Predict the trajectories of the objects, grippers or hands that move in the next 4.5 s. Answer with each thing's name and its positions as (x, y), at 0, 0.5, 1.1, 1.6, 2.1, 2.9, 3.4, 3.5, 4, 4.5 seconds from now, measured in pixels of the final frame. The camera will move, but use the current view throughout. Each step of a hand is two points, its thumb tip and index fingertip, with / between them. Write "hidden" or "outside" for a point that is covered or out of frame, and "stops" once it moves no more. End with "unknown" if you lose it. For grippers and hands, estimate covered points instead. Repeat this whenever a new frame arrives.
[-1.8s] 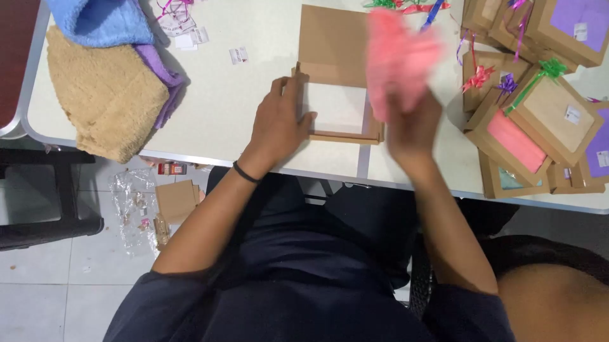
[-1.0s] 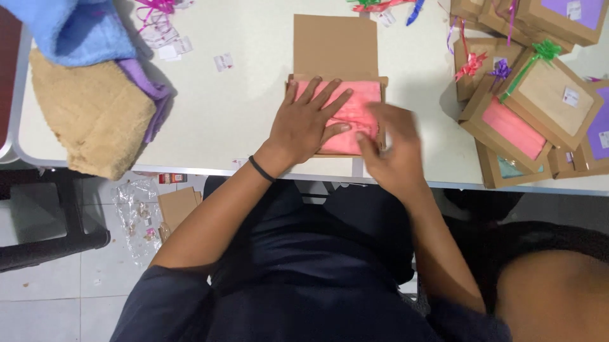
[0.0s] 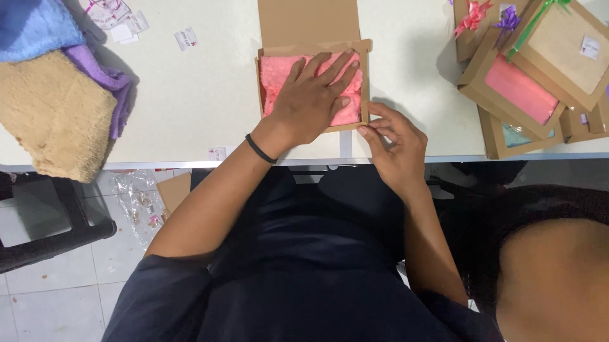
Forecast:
pink towel: (310, 91) (310, 103) (312, 102) (316, 102) (309, 104) (309, 106) (309, 107) (309, 107) (310, 107) (314, 105)
left hand: (348, 100)/(354, 65) (350, 102)/(352, 65) (355, 110)/(363, 91) (301, 105)/(314, 99) (269, 139)/(273, 108) (276, 148)/(269, 137) (274, 150)/(271, 137) (277, 153)/(271, 136) (273, 149)/(273, 140) (279, 149)/(278, 142)
right hand: (361, 129)/(369, 106) (361, 138)/(364, 113) (361, 139)/(365, 113) (359, 138)/(363, 113) (319, 123)/(323, 85) (321, 115)/(316, 100) (320, 116)/(318, 100) (320, 115)/(318, 100) (319, 115)/(318, 100) (328, 106)/(353, 90)

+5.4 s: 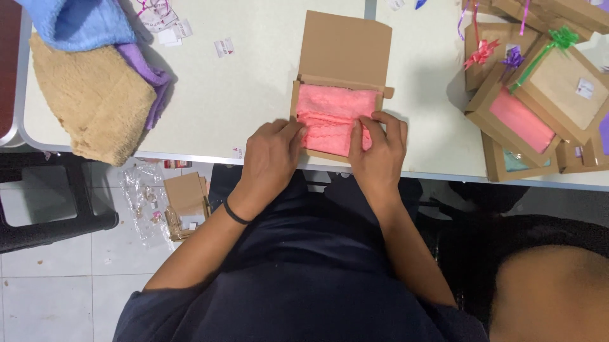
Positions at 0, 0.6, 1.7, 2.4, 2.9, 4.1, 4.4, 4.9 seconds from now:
pink towel: (336, 120) (338, 119) (337, 102) (334, 107) (334, 107) (334, 107) (334, 107) (338, 102)
brown cardboard gift box: (340, 106) (341, 107) (339, 84) (335, 89) (333, 91) (335, 93) (336, 91) (336, 87)
left hand: (302, 134)/(302, 134) (307, 127)/(307, 122) (313, 78)/(286, 39) (303, 77)/(299, 65) (300, 78)/(294, 74) stops
right hand: (357, 120)/(362, 119) (357, 120)/(363, 118) (372, 114)/(369, 111) (371, 131)/(386, 77) (381, 116)/(384, 82) (386, 99)/(396, 71) (386, 97)/(395, 66) (384, 74)/(387, 54)

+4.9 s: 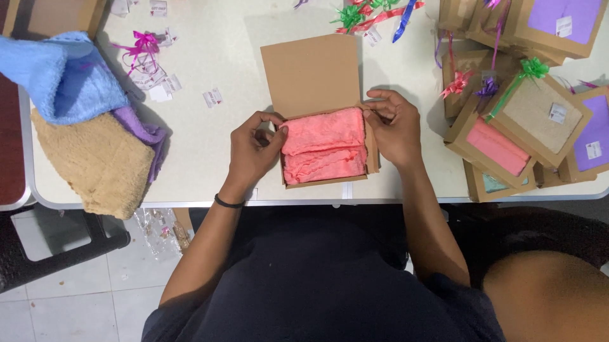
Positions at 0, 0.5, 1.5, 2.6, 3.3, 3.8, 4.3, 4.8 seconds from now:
brown cardboard gift box: (322, 131) (323, 133) (322, 139) (321, 138) (322, 136) (319, 139) (322, 139) (322, 147)
left hand: (287, 129)/(283, 124) (286, 131)/(284, 127) (285, 132)/(288, 125) (283, 133)/(277, 109) (291, 133)/(276, 108) (294, 138)/(278, 117) (285, 134)/(281, 114) (289, 136)/(282, 131)
right hand: (366, 113)/(367, 94) (370, 115)/(368, 101) (369, 126)/(364, 100) (362, 127)/(368, 105) (362, 128)/(364, 112) (355, 124)/(366, 115) (361, 127)/(364, 111) (364, 128)/(373, 110)

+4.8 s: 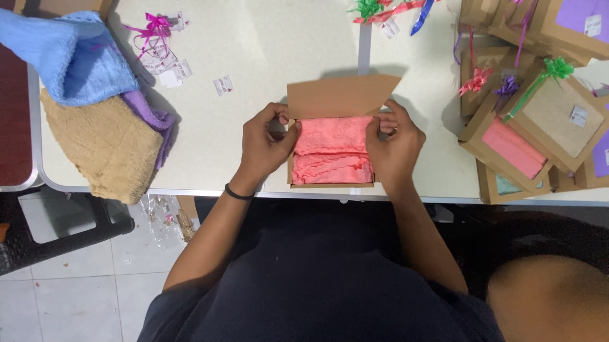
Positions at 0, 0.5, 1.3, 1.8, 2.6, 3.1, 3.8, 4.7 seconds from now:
pink towel: (332, 150) (332, 149) (329, 171) hidden hidden hidden hidden hidden
brown cardboard gift box: (332, 140) (334, 138) (337, 138) (337, 136) (337, 131) (334, 127) (329, 133) (308, 126)
left hand: (299, 127)/(292, 121) (300, 121)/(294, 120) (288, 128)/(308, 123) (308, 170)/(316, 149) (309, 164)/(314, 151) (303, 163)/(307, 157) (319, 154)/(339, 124) (328, 149)/(333, 115)
right hand: (376, 122)/(386, 103) (379, 120)/(379, 117) (385, 129)/(378, 119) (353, 190)/(372, 132) (363, 167)/(366, 159) (367, 158)/(365, 154) (361, 152)/(359, 138) (341, 153)/(349, 141)

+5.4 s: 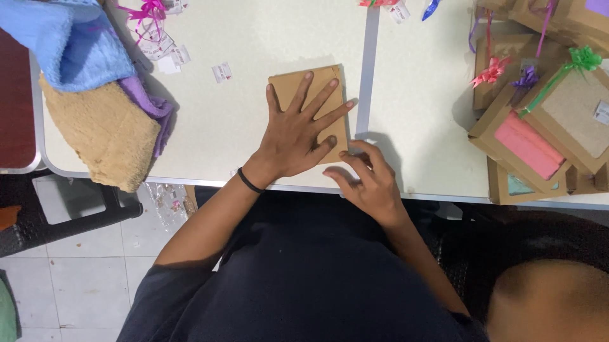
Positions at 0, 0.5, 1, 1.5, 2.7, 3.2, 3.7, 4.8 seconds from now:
left hand: (330, 142)/(352, 105) (330, 131)/(351, 106) (349, 109)/(348, 102) (347, 108)/(355, 86) (351, 111)/(362, 79) (354, 129)/(363, 110) (289, 172)/(289, 160) (316, 164)/(321, 131)
right hand: (327, 167)/(340, 154) (320, 162)/(326, 161) (326, 161)/(331, 162) (319, 165)/(326, 159) (310, 168)/(304, 168) (324, 159)/(326, 158) (321, 160)/(333, 139) (323, 122)/(326, 108)

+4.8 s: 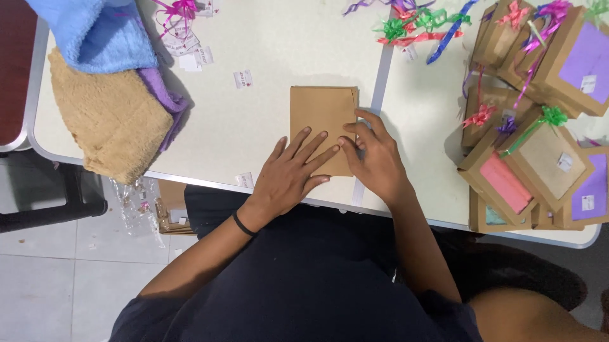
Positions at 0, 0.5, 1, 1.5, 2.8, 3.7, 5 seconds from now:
brown cardboard gift box: (324, 131) (325, 134) (318, 137) (316, 137) (317, 137) (314, 142) (327, 94)
left hand: (330, 178)/(336, 148) (326, 180)/(344, 162) (329, 182)/(341, 162) (327, 182)/(339, 163) (325, 184)/(337, 163) (322, 181)/(326, 173) (313, 140)/(315, 129)
right hand: (342, 140)/(345, 128) outside/(282, 7) outside outside outside outside (401, 114)/(401, 110)

